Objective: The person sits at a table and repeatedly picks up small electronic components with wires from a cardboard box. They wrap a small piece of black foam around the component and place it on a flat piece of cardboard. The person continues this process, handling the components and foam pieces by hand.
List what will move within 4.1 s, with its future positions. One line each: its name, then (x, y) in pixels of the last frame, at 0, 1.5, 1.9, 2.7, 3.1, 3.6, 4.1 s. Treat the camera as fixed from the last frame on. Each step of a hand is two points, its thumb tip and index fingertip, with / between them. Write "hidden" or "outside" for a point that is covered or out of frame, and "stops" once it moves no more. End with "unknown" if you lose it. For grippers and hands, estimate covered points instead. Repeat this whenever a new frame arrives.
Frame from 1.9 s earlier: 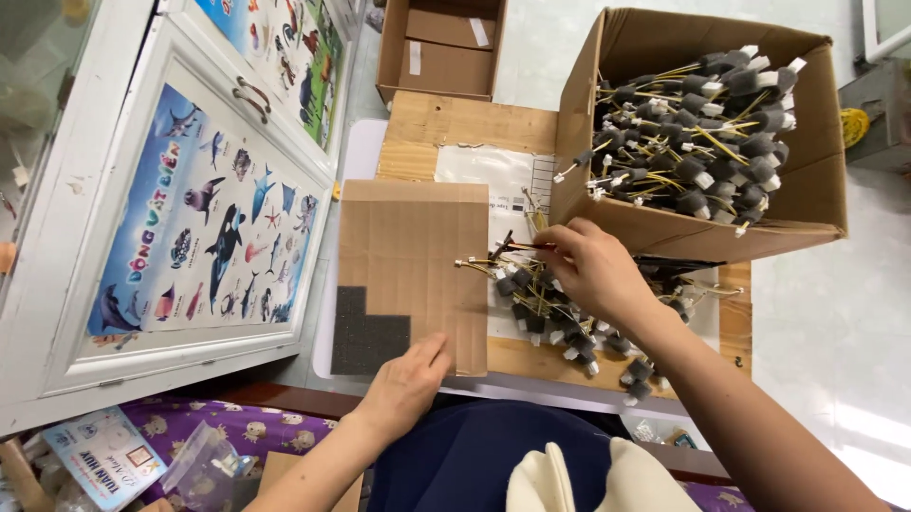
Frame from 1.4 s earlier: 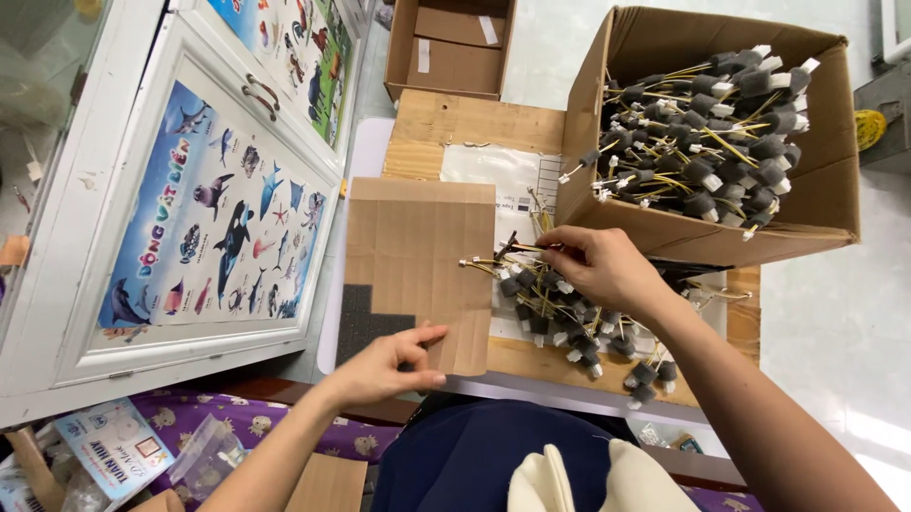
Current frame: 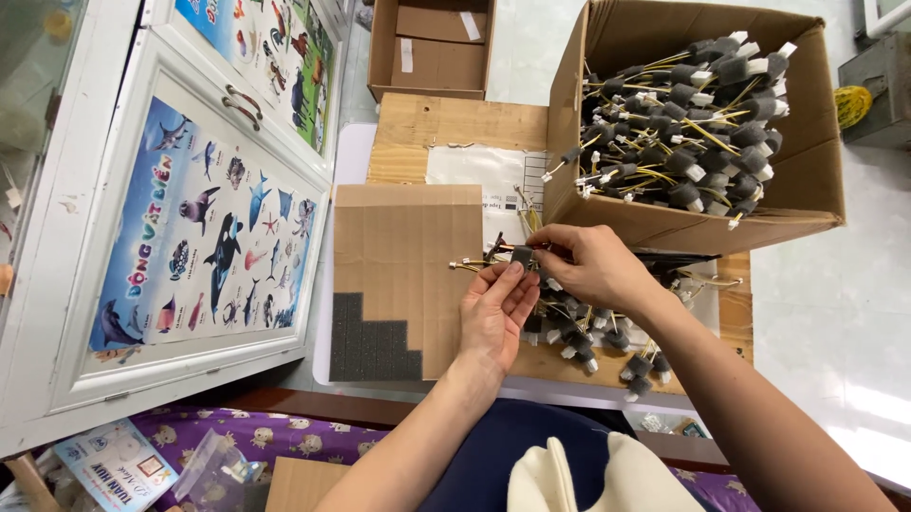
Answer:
yellow wire harness with white connectors: (524, 252) (504, 296) (553, 245) (639, 327) hidden hidden hidden
yellow wire harness with white connectors: hidden hidden hidden hidden (626, 303) (583, 262) (557, 271)
small black foam piece: (521, 257) (516, 293) (558, 244) hidden hidden hidden hidden
small black foam piece: (410, 366) (410, 366) (410, 366) (410, 366) (407, 376) (476, 299) (504, 300)
left hand: (513, 269)/(509, 269) (512, 314)/(500, 221) (513, 304)/(495, 238) (418, 366)/(413, 310) (425, 377)/(403, 382) (485, 343)/(458, 303) (520, 319)/(480, 290)
right hand: (537, 255)/(533, 243) (541, 292)/(546, 297) (591, 247)/(584, 244) (644, 317)/(644, 314) (656, 293)/(659, 272) (591, 273)/(588, 263) (579, 276)/(573, 268)

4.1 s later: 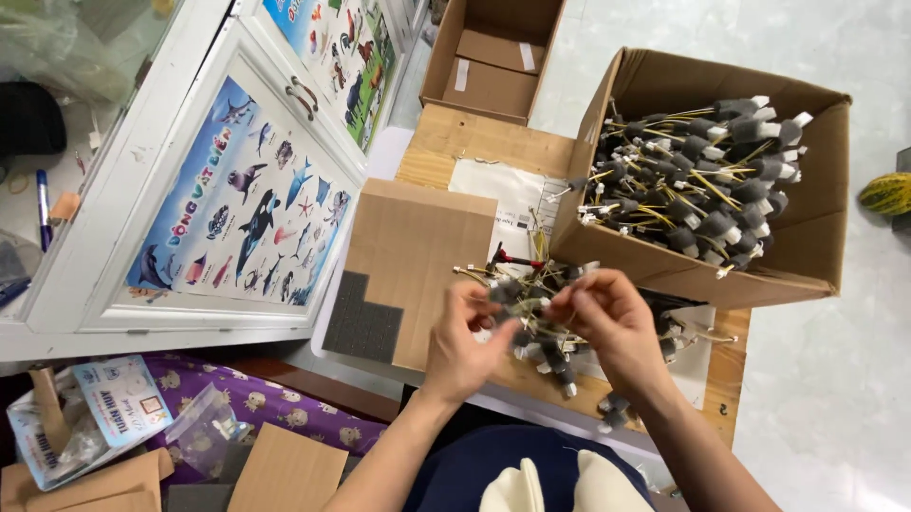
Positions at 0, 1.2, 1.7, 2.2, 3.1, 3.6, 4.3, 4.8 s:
yellow wire harness with white connectors: (564, 286) (519, 266) (526, 265) (532, 273) (522, 283) (534, 297) (620, 238) (522, 295)
small black foam piece: (503, 294) (524, 272) (524, 272) (526, 273) (517, 268) (526, 290) hidden hidden
left hand: (519, 324)/(487, 288) (515, 281)/(519, 276) (517, 276)/(518, 274) (522, 261)/(521, 274) (458, 231)/(525, 272) (490, 255)/(523, 245) (512, 295)/(512, 267) (530, 320)/(531, 316)
right hand: (584, 294)/(580, 286) (540, 271)/(537, 259) (541, 271)/(537, 257) (546, 277)/(537, 256) (542, 282)/(543, 281) (554, 307)/(554, 294) (668, 237)/(660, 231) (523, 302)/(518, 288)

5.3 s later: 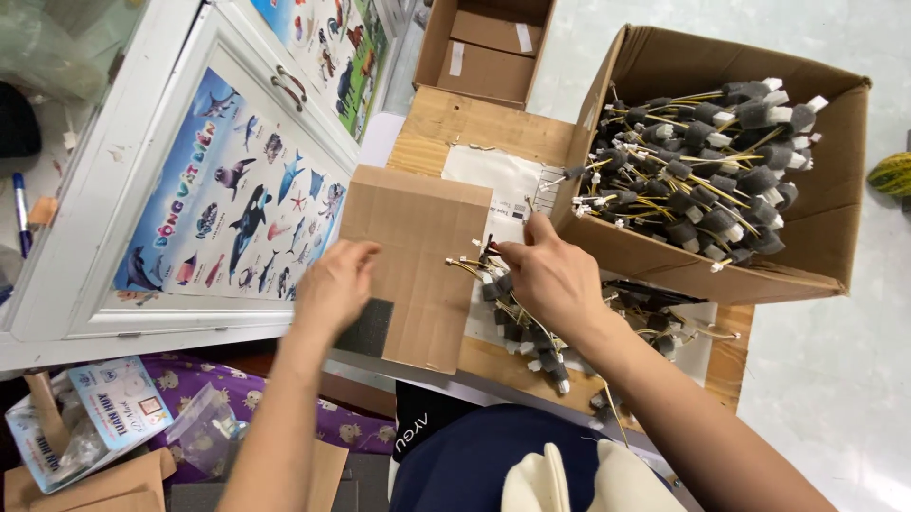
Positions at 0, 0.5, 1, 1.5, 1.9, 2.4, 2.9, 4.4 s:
yellow wire harness with white connectors: (501, 257) (503, 253) (512, 256) (517, 256) (515, 257) (508, 271) (503, 295) hidden
small black foam piece: (351, 282) (347, 289) (366, 263) (511, 263) (510, 266) (508, 252) (506, 287) hidden
left hand: (368, 263)/(373, 249) (349, 296)/(346, 279) (367, 271)/(353, 265) (500, 275)/(497, 272) (504, 258)/(501, 265) (436, 220)/(521, 251) (478, 249)/(505, 238) (342, 292)/(347, 267)
right hand: (510, 258)/(500, 249) (517, 262)/(509, 248) (524, 262)/(521, 244) (526, 262)/(525, 250) (528, 266)/(525, 251) (534, 280)/(530, 264) (539, 307)/(530, 289) (633, 389)/(605, 375)

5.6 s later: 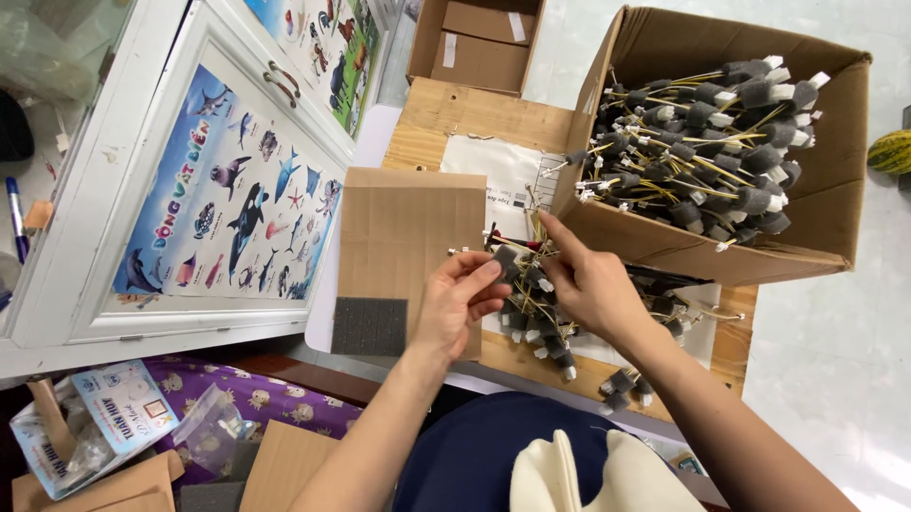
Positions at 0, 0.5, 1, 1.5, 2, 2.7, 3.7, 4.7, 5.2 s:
yellow wire harness with white connectors: (532, 256) (524, 251) (518, 264) (527, 280) (521, 286) (531, 305) (556, 291) (523, 245) (518, 240)
small black foam piece: (505, 263) (512, 263) (511, 246) (509, 278) (511, 276) (527, 305) hidden hidden hidden
small black foam piece: hidden hidden hidden hidden hidden hidden (407, 307) (397, 314) (445, 281)
left hand: (492, 267)/(491, 258) (509, 245)/(508, 255) (441, 213)/(520, 245) (512, 286)/(514, 246) (485, 258)/(506, 226) (533, 318)/(542, 256) (571, 318)/(571, 305) (400, 325)/(402, 304) (439, 292)/(425, 279)
right hand: (544, 265)/(541, 211) (543, 263)/(546, 255) (549, 278)/(541, 262) (549, 290)/(545, 276) (547, 301)/(546, 289) (559, 299)/(554, 307) (567, 304)/(558, 285) (534, 261)/(529, 212) (528, 252)/(524, 240)

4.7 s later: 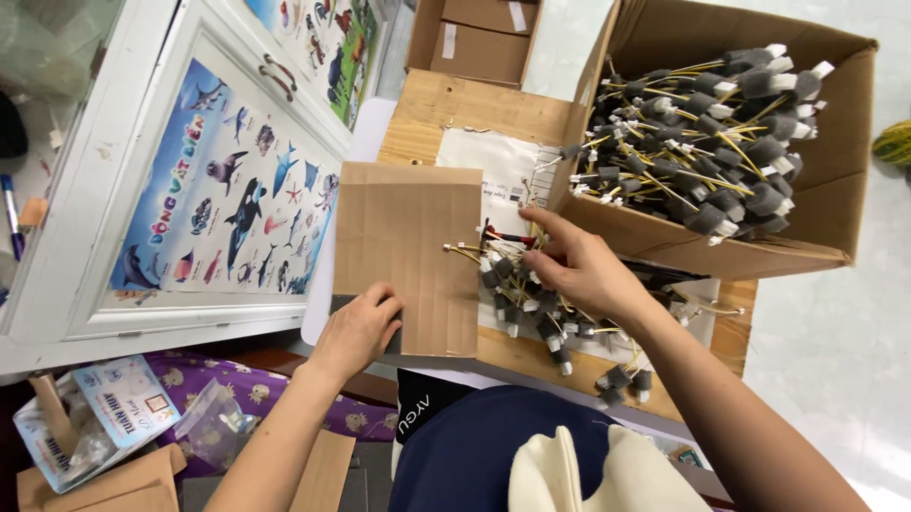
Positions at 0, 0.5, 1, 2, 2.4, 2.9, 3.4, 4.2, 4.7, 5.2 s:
yellow wire harness with white connectors: (518, 242) (513, 237) (519, 244) (495, 259) (493, 269) (496, 289) (499, 275) (561, 274) (570, 280) (566, 283)
small black foam piece: (393, 313) (439, 280) (512, 250) (495, 244) (494, 270) (491, 287) hidden hidden hidden hidden
left hand: (397, 323)/(399, 302) (434, 290)/(420, 277) (501, 258)/(497, 256) (438, 207)/(511, 249) (500, 277)/(502, 252) (496, 300)/(504, 235) (471, 265)/(472, 248) (530, 287)/(535, 278) (551, 288)/(561, 264) (546, 288)/(554, 250)
right hand: (529, 258)/(524, 208) (523, 248)/(520, 237) (528, 247)/(526, 236) (520, 265)/(518, 253) (518, 275)/(517, 278) (512, 294)/(511, 292) (548, 276)/(513, 282) (583, 267)/(554, 261) (575, 274)/(547, 257) (560, 291)/(538, 282)

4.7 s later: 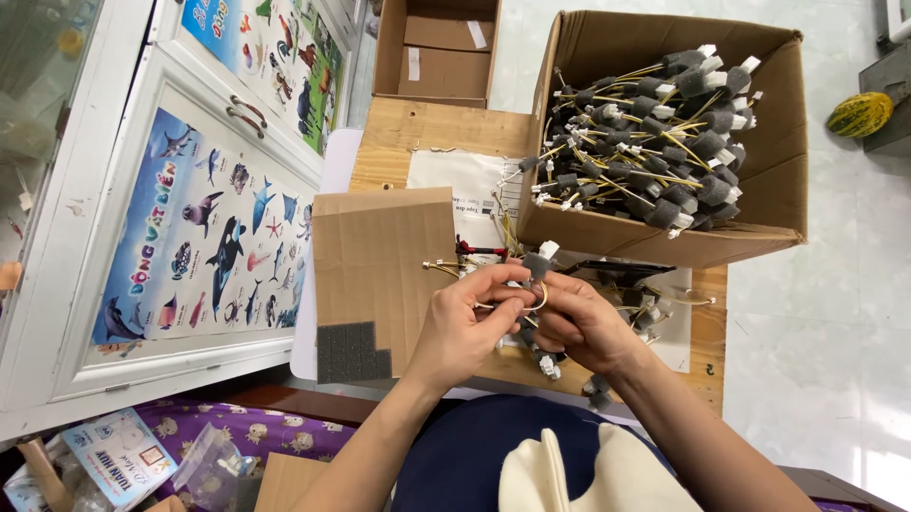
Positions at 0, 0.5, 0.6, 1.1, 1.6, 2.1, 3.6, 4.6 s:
yellow wire harness with white connectors: (538, 292) (536, 293) (540, 285) (617, 130) hidden hidden hidden hidden
yellow wire harness with white connectors: hidden hidden hidden hidden hidden (528, 289) (475, 268) (482, 270)
small black foam piece: hidden hidden hidden hidden hidden hidden (361, 335) (471, 282)
left hand: (519, 301)/(527, 277) (515, 301)/(520, 263) (521, 289)/(528, 246) (586, 164)/(617, 156) (623, 160)/(602, 149) (473, 351)/(462, 344) (370, 352)/(351, 343) (466, 276)/(463, 281)
right hand: (545, 284)/(516, 270) (532, 302)/(511, 295) (523, 310)/(494, 293) (521, 344)/(525, 272) (551, 319)/(564, 269) (543, 306)/(545, 270) (486, 275)/(486, 265) (494, 281)/(490, 264)

